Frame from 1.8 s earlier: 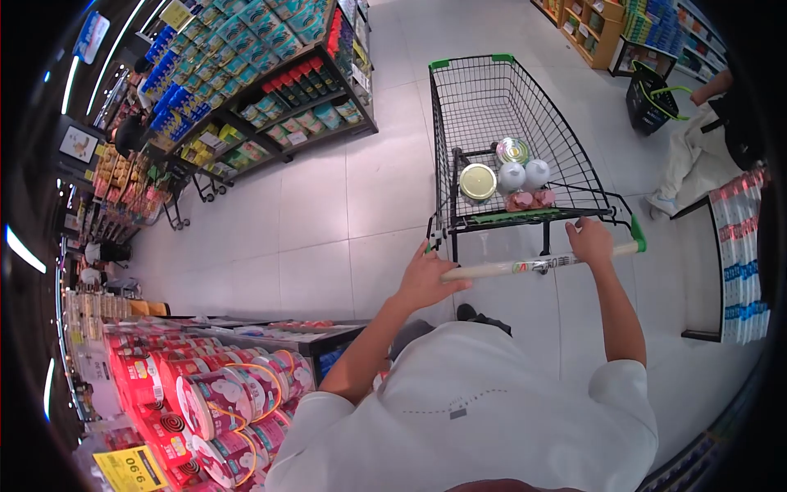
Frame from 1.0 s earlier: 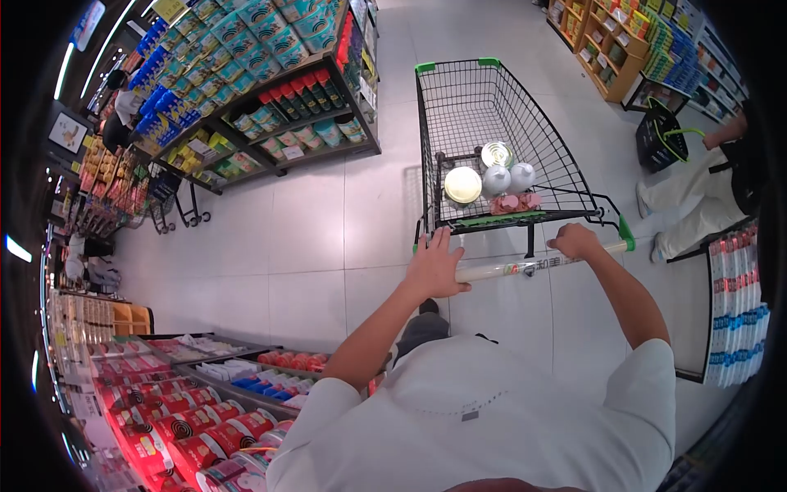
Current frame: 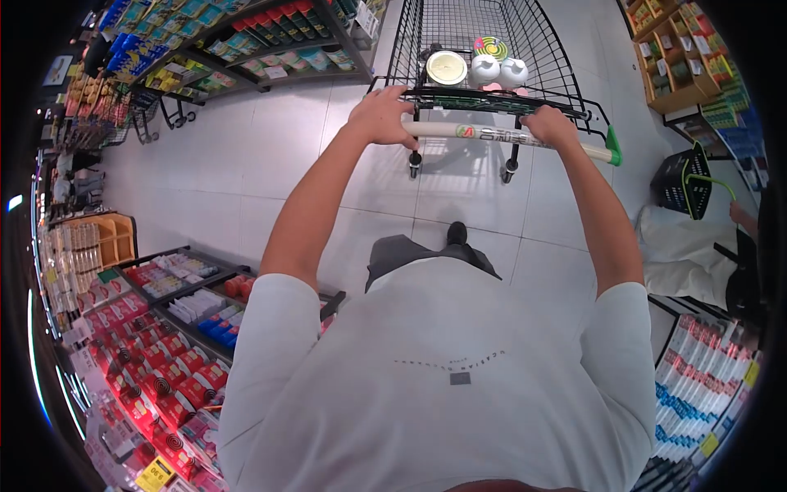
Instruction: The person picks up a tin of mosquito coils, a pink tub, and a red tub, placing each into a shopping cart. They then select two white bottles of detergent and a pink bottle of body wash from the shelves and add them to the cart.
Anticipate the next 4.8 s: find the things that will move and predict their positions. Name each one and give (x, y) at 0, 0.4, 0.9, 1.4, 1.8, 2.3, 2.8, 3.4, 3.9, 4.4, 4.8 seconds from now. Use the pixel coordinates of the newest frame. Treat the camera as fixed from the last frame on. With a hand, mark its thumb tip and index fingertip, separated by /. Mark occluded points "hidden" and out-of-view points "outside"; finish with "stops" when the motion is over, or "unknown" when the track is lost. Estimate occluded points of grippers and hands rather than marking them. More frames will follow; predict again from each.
black wire shopping cart with green trim: (482, 64) (483, 28) outside outside outside outside outside outside stops
left hand: (413, 145)/(411, 112) (417, 85)/(415, 61) (415, 22)/(415, 7) outside outside outside outside outside stops
right hand: (527, 119)/(538, 120) (528, 71)/(536, 74) (515, 16)/(529, 22) outside outside outside outside outside stops

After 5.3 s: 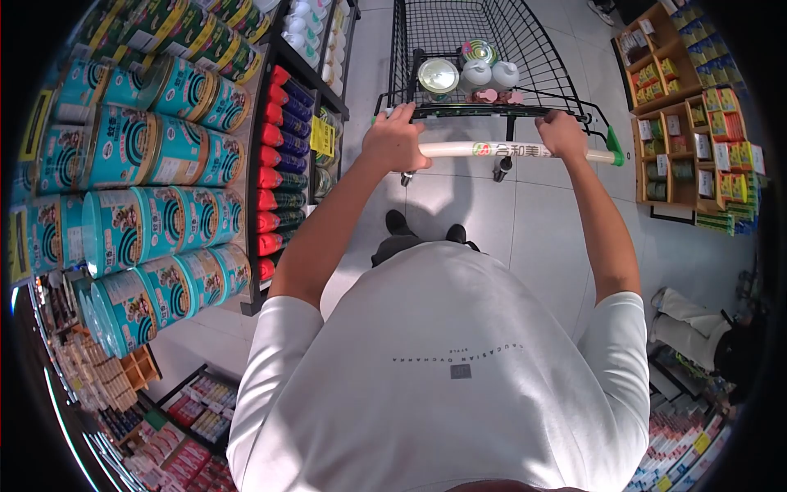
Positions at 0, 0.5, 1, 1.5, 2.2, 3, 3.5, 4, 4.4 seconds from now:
black wire shopping cart with green trim: (477, 71) (478, 69) (476, 71) (476, 71) (477, 73) (478, 71) (471, 73) (448, 67) (439, 64)
left hand: (425, 163)/(417, 132) (425, 162)/(416, 131) (424, 160)/(417, 128) (423, 160)/(418, 130) (423, 160)/(418, 131) (433, 168)/(424, 139) (435, 174)/(425, 145) (393, 163)/(387, 135) (382, 151)/(377, 122)
right hand: (540, 121)/(548, 124) (541, 120)/(549, 123) (541, 119)/(549, 122) (541, 121)/(548, 123) (541, 121)/(548, 124) (548, 125)/(555, 127) (549, 129)/(556, 129) (519, 123)/(528, 128) (506, 114)/(516, 119)

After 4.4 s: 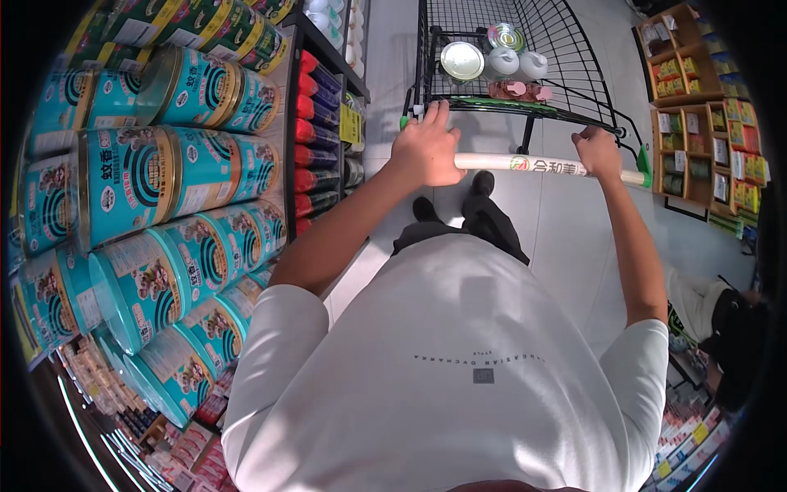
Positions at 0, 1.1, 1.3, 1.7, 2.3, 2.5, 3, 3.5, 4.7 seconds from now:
black wire shopping cart with green trim: (507, 68) outside outside outside outside outside stops
teal mosquito coil tub with gold lid: (461, 61) (461, 61) (461, 61) (461, 61) (461, 61) (461, 61) (477, 14) outside (220, 30)
left hand: (458, 171)/(450, 135) (494, 66)/(476, 36) (518, 32)/(497, 10) (395, 29)/(389, 33) (364, 83)/(359, 91) (360, 75)/(355, 85) (364, 75)/(361, 84) (381, 83)/(376, 92) (188, 114)/(177, 71)
right hand: (578, 138)/(583, 140) (574, 28)/(579, 33) outside/(570, 2) outside outside outside (479, 3)/outside outside unknown

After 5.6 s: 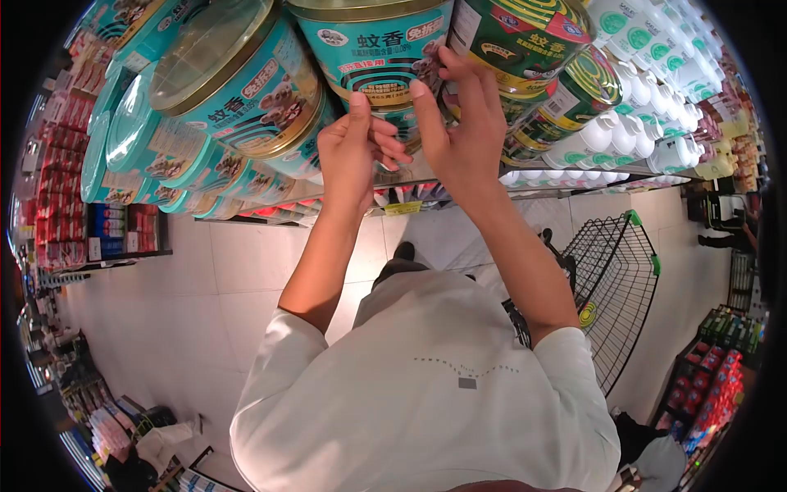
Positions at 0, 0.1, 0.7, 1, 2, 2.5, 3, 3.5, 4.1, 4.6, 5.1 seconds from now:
black wire shopping cart with green trim: (603, 295) (603, 295) (603, 295) (603, 295) (603, 295) (603, 295) (603, 295) (603, 295) (603, 295) (603, 295) (648, 329)
teal mosquito coil tub with gold lid: (373, 49) (370, 45) (363, 31) (363, 31) (363, 31) (363, 31) (363, 31) (363, 31) (363, 31) (363, 31) hidden
green mosquito coil tub with yellow spiral lid: (587, 312) (587, 312) (587, 312) (587, 312) (616, 303) (641, 240) (661, 146) (614, 55) (591, 54) stops
left hand: (357, 98)/(391, 134) (365, 111)/(394, 145) (456, 240)/(446, 239) (475, 235)/(465, 231) (491, 236)/(483, 233) (633, 243)/(627, 226) (646, 199)/(636, 151) (618, 103)/(610, 131) (601, 165)/(591, 175) (499, 218)/(488, 221) (498, 218)/(489, 219)
right hand: (421, 91)/(442, 59) (435, 117)/(449, 90) (576, 343)/(574, 342) (572, 338)/(574, 343) (623, 307)/(621, 313) (650, 280)/(670, 225) (679, 220)/(711, 152) (649, 90)/(662, 55) (639, 168)/(639, 157) (583, 304)/(599, 303) (572, 328)/(564, 339)

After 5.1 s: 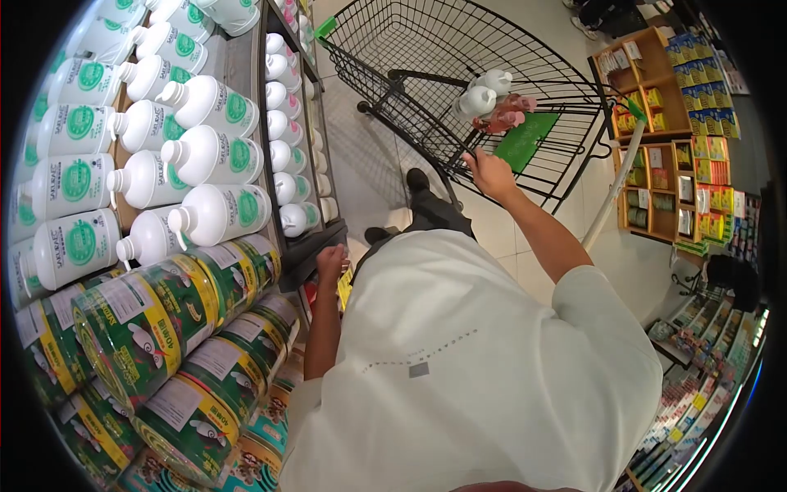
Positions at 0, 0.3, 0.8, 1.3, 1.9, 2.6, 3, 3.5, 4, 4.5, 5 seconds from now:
black wire shopping cart with green trim: (473, 96) (448, 75) (457, 8) outside outside outside stops
white pump bottle with green label: (475, 102) (475, 102) (475, 102) (475, 102) (475, 102) (475, 102) (468, 43) (450, 22) outside outside (216, 61)
left hand: (341, 243)/(343, 250) (341, 240)/(345, 248) (333, 205)/(335, 213) (313, 135)/(315, 143) (326, 72)/(328, 78) (305, 99)/(303, 108) (310, 108)/(309, 117) (320, 108)/(320, 117) (318, 60)/(315, 65) (287, 34)/(272, 40) (258, 69)/(260, 74)
right hand: (466, 156)/(480, 161) (461, 145)/(474, 150) (450, 100)/(459, 102) (440, 57)/(447, 57) (449, 38)/(463, 54) (442, 34)/(451, 45) (459, 34)/(451, 44) (453, 19)/(453, 23) outside outside (194, 48)/(195, 63)

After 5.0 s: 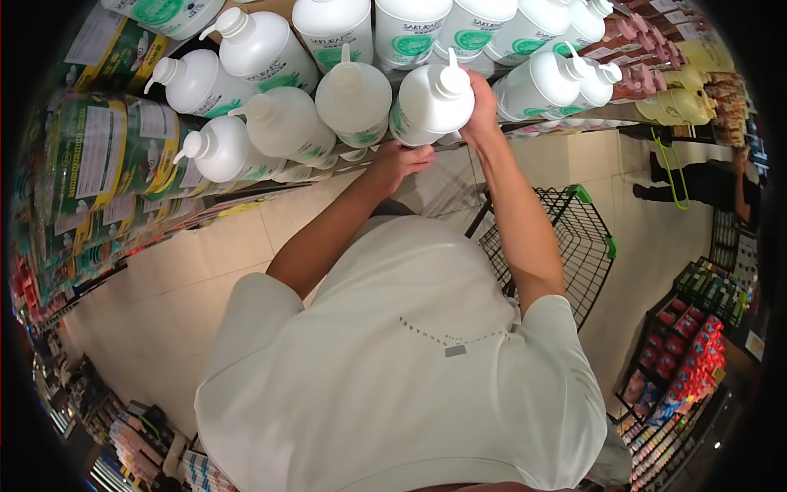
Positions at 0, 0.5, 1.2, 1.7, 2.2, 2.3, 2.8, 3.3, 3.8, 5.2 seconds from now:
black wire shopping cart with green trim: (566, 246) (566, 246) (566, 246) (566, 246) (566, 246) (566, 246) (566, 246) (573, 293) (583, 321) (548, 322)
white pump bottle with green label: (432, 105) (427, 92) (422, 104) (421, 95) (416, 88) stops
left hand: (428, 147)/(430, 139) (417, 146)/(421, 147) (422, 146)/(429, 150) (430, 134)/(434, 141) (446, 151)/(447, 160) (447, 157)/(447, 166) (453, 166)/(450, 173) (457, 167)/(452, 174) (508, 213)/(502, 210) (528, 283)/(531, 275)
right hand: (460, 66)/(437, 68) (467, 57)/(461, 60) (414, 101)/(416, 69) (426, 96)/(403, 66) (509, 123)/(505, 116) (527, 173)/(523, 172) (521, 260)/(537, 266) (509, 268)/(506, 277) (514, 268)/(510, 280) (518, 325)/(523, 340)

